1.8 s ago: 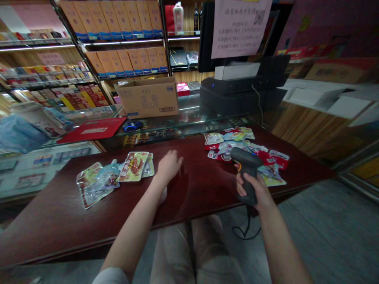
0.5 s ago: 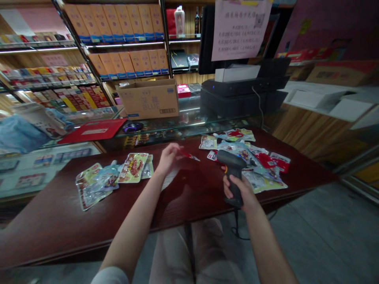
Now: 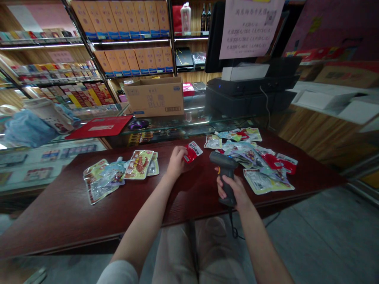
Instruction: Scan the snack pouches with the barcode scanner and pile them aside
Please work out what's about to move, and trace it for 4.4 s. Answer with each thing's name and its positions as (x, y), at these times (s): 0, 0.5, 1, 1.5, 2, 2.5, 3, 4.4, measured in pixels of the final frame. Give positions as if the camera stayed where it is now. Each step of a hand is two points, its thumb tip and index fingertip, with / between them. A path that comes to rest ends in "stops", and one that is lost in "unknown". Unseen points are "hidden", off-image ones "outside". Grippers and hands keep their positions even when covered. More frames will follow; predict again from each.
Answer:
black barcode scanner: (226, 173) (220, 175) (220, 176) (220, 175) (220, 175) (220, 176) (219, 176) (241, 162)
small red snack pouch: (192, 152) (178, 145) (184, 150) (179, 144) (181, 145) (166, 145) (137, 161) (128, 167)
left hand: (182, 156)/(187, 156) (180, 153)/(184, 148) (181, 154)/(186, 150) (179, 153)/(181, 156) (179, 154)/(182, 157) (165, 152)/(168, 154) (138, 165)/(138, 164) (210, 150)/(205, 147)
right hand: (222, 175)/(216, 169) (216, 178)/(210, 171) (217, 179)/(210, 171) (216, 179)/(210, 174) (215, 180)/(212, 178) (216, 179)/(210, 173) (216, 179)/(211, 173) (238, 164)/(235, 163)

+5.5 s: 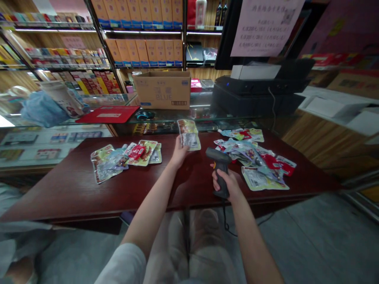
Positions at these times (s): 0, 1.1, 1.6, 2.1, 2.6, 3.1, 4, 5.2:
black barcode scanner: (220, 167) (221, 168) (221, 167) (221, 168) (232, 167) (264, 170) (263, 171) (207, 162)
small yellow snack pouch: (189, 135) (190, 137) (153, 141) (141, 146) stops
small red snack pouch: hidden hidden hidden hidden (220, 150) (228, 152) (213, 144) (177, 142)
left hand: (190, 147)/(185, 136) (189, 147)/(186, 136) (150, 144)/(147, 138) (137, 150)/(128, 147) (192, 151)/(191, 146) (223, 149)/(216, 145) (208, 137)/(205, 137) (171, 132)/(170, 137)
right hand: (216, 169)/(211, 165) (217, 169)/(213, 165) (216, 169)/(212, 165) (216, 169)/(213, 165) (227, 169)/(223, 165) (258, 171)/(256, 171) (256, 172)/(255, 175) (203, 165)/(201, 164)

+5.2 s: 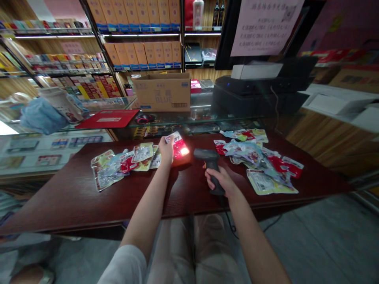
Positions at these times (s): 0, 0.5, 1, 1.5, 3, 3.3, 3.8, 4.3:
black barcode scanner: (211, 166) (211, 168) (211, 168) (222, 165) (243, 169) stops
small red snack pouch: (178, 146) (162, 144) (150, 151) hidden (157, 141) stops
small red snack pouch: (220, 147) (220, 147) (220, 147) (220, 147) (210, 135) (211, 136) (184, 143) (165, 154)
left hand: (172, 136)/(171, 140) (158, 134)/(157, 136) (143, 143)/(142, 143) (160, 141)/(158, 138) (204, 142)/(202, 139) (205, 142)/(204, 139) (178, 148)/(182, 145) (165, 156)/(162, 154)
right hand: (206, 169)/(204, 168) (207, 171)/(203, 167) (207, 171)/(203, 167) (220, 167)/(213, 162) (238, 170)/(234, 167) stops

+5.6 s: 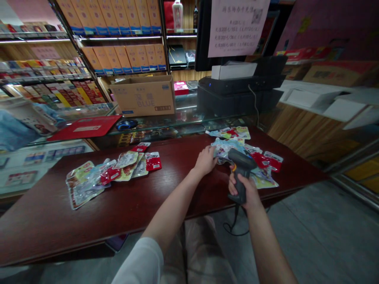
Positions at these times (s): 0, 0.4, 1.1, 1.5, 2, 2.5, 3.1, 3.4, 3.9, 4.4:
black barcode scanner: (242, 170) (240, 170) (241, 171) (242, 171) (226, 159) (187, 154) (190, 157) stops
light blue spouted pouch: (220, 148) (219, 149) (210, 151) (200, 146) (182, 140) (156, 138) (156, 140) (136, 145) (133, 159) hidden
left hand: (216, 158)/(216, 149) (214, 157)/(219, 150) (213, 154)/(206, 149) (202, 152)/(198, 146) (185, 154)/(182, 146) (164, 149)/(162, 144) (162, 151)/(161, 146) (145, 149)/(138, 149) (133, 158)/(116, 150) (150, 155)/(146, 147)
right hand: (236, 175)/(231, 169) (235, 175)/(230, 168) (236, 175)/(231, 169) (235, 174)/(231, 171) (220, 163)/(217, 161) (182, 159)/(180, 157) (185, 162)/(182, 158) stops

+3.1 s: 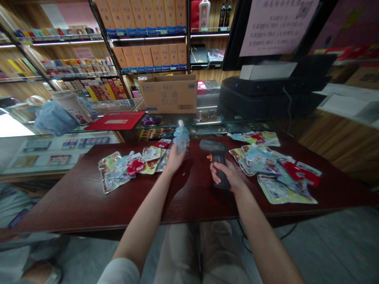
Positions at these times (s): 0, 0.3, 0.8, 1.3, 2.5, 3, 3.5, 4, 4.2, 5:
black barcode scanner: (217, 158) (218, 158) (217, 158) (218, 159) (283, 161) (288, 165) (285, 166) (286, 167) (265, 167) (230, 169)
light blue spouted pouch: (181, 137) (162, 140) (157, 154) hidden (164, 156) stops
blue and green spouted pouch: (239, 137) (239, 137) (239, 137) (239, 137) (239, 137) (241, 137) (239, 133) (224, 133) (211, 137) (200, 143)
left hand: (185, 149)/(184, 144) (169, 146)/(162, 144) (157, 153)/(142, 143) (173, 152)/(169, 144) (233, 147)/(232, 141) (242, 141)/(239, 140) (233, 135)/(229, 133) (213, 135)/(213, 132) (200, 136)/(200, 132) (192, 135)/(200, 137)
right hand: (213, 163)/(208, 158) (215, 163)/(208, 154) (214, 162)/(207, 156) (214, 163)/(208, 156) (275, 162)/(276, 168) (283, 167)/(278, 168) (281, 168)/(278, 172) (280, 168)/(278, 171) (260, 170)/(256, 168) (225, 171)/(222, 169)

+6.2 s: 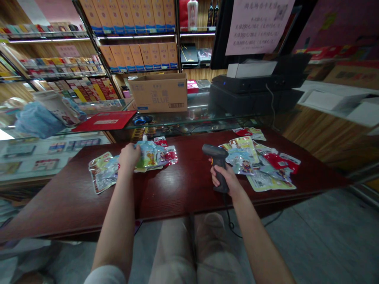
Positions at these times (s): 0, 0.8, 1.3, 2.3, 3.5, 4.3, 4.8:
black barcode scanner: (218, 163) (229, 162) (268, 165) (226, 152) (206, 157) (220, 158) (262, 168)
blue and green spouted pouch: (145, 155) (155, 181) stops
light blue spouted pouch: (239, 161) (239, 161) (239, 160) (180, 131) (157, 144) (148, 151) (148, 151)
left hand: (138, 147)/(137, 147) (184, 147)/(186, 145) (240, 164)/(227, 155) (182, 132)/(177, 124) (151, 140)/(153, 140) (162, 144)/(158, 140) (222, 151)/(217, 149)
right hand: (214, 165)/(210, 161) (224, 165)/(221, 160) (261, 168)/(261, 170) (223, 155)/(219, 152) (203, 160)/(199, 157) (216, 160)/(211, 156) (255, 170)/(253, 169)

